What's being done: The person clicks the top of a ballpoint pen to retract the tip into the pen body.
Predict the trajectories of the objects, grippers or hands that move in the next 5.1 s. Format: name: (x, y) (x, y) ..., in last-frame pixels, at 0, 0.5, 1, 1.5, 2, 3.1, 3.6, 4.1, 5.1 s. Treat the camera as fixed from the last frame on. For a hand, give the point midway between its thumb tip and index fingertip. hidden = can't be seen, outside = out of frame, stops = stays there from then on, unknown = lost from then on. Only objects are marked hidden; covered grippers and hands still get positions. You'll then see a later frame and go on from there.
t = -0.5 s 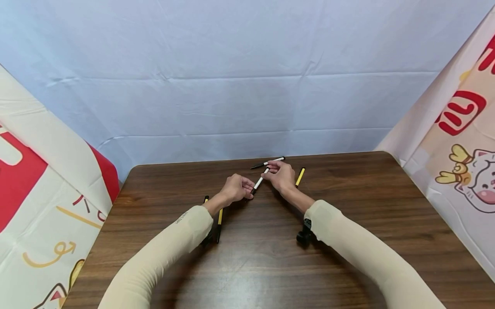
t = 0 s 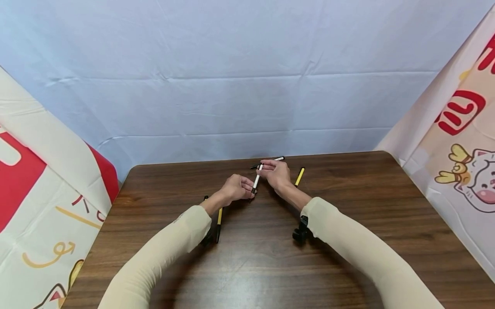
white and black ballpoint pen: (257, 181) (256, 181) (255, 184) (254, 187) (254, 189) (250, 192) (246, 197) (243, 203) (236, 213)
left hand: (260, 191) (262, 188) (263, 189) (262, 191) (263, 194) (258, 198) (254, 203) (250, 210) (243, 221)
right hand: (264, 166) (262, 163) (258, 165) (257, 167) (256, 170) (254, 172) (251, 176) (247, 182) (240, 194)

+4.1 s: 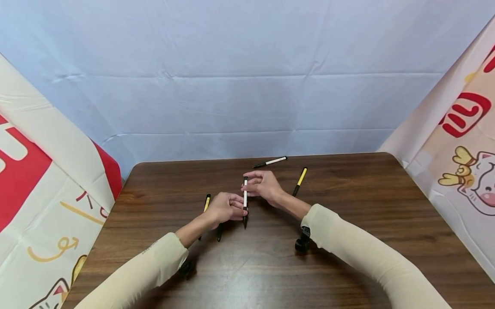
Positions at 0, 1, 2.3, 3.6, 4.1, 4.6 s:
white and black ballpoint pen: (245, 202) (239, 212) (238, 217) stops
left hand: (253, 209) (246, 220) (244, 222) (243, 201) (244, 187) (252, 177)
right hand: (250, 181) (243, 193) (243, 199) (255, 189) (267, 180) (276, 172)

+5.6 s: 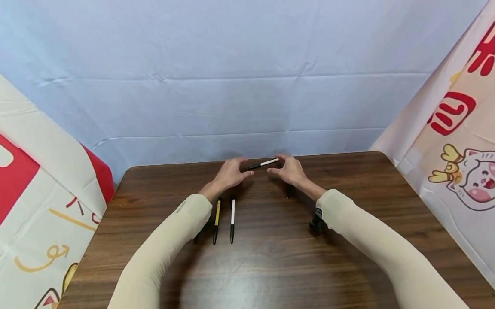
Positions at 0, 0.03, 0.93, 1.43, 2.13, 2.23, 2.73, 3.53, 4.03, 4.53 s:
left hand: (256, 166) (256, 165) (263, 163) (263, 164) (261, 165) (261, 165) (260, 167) (269, 172) (272, 175) (272, 177)

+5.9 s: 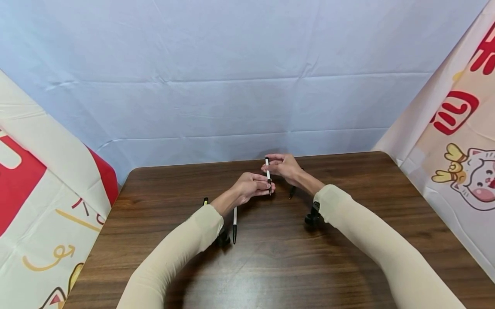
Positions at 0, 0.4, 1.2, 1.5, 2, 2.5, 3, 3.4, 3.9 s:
white and black ballpoint pen: (268, 175) (269, 176) (267, 178) (266, 180) (262, 183) (259, 188) (255, 194) (254, 199) (250, 204)
left hand: (276, 183) (276, 183) (275, 186) (274, 187) (270, 191) (267, 195) (262, 200) (260, 204) (257, 209)
right hand: (271, 162) (271, 162) (270, 163) (269, 163) (266, 167) (262, 171) (257, 176) (256, 180) (254, 186)

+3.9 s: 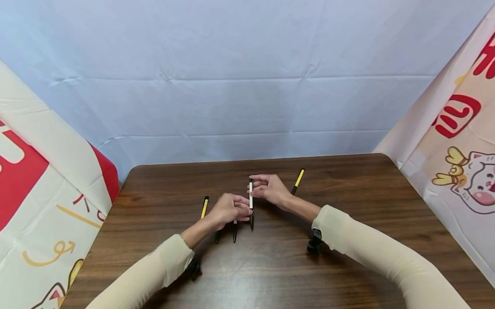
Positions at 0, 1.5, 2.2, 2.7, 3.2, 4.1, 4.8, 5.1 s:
white and black ballpoint pen: (251, 203) (248, 216) (249, 218) stops
left hand: (258, 209) (252, 225) (253, 226) (253, 225) (254, 219) (259, 202) (270, 193) (277, 187)
right hand: (256, 185) (254, 199) (253, 201) (254, 202) (259, 198) (279, 190) (299, 182) (306, 177)

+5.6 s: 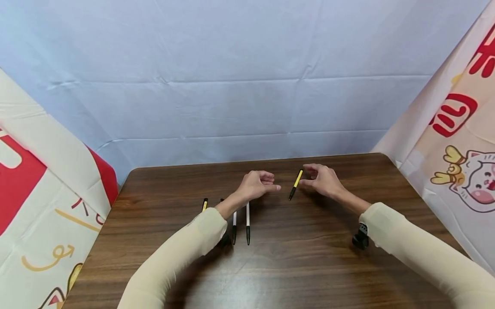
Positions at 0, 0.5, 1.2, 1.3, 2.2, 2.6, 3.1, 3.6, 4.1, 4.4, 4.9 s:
left hand: (283, 182) (287, 180) (295, 183) (296, 184) (299, 188) stops
right hand: (308, 173) (306, 171) (305, 171) (305, 171) (305, 171) (305, 171) (303, 169) (302, 168) (301, 167) (298, 166) (294, 164)

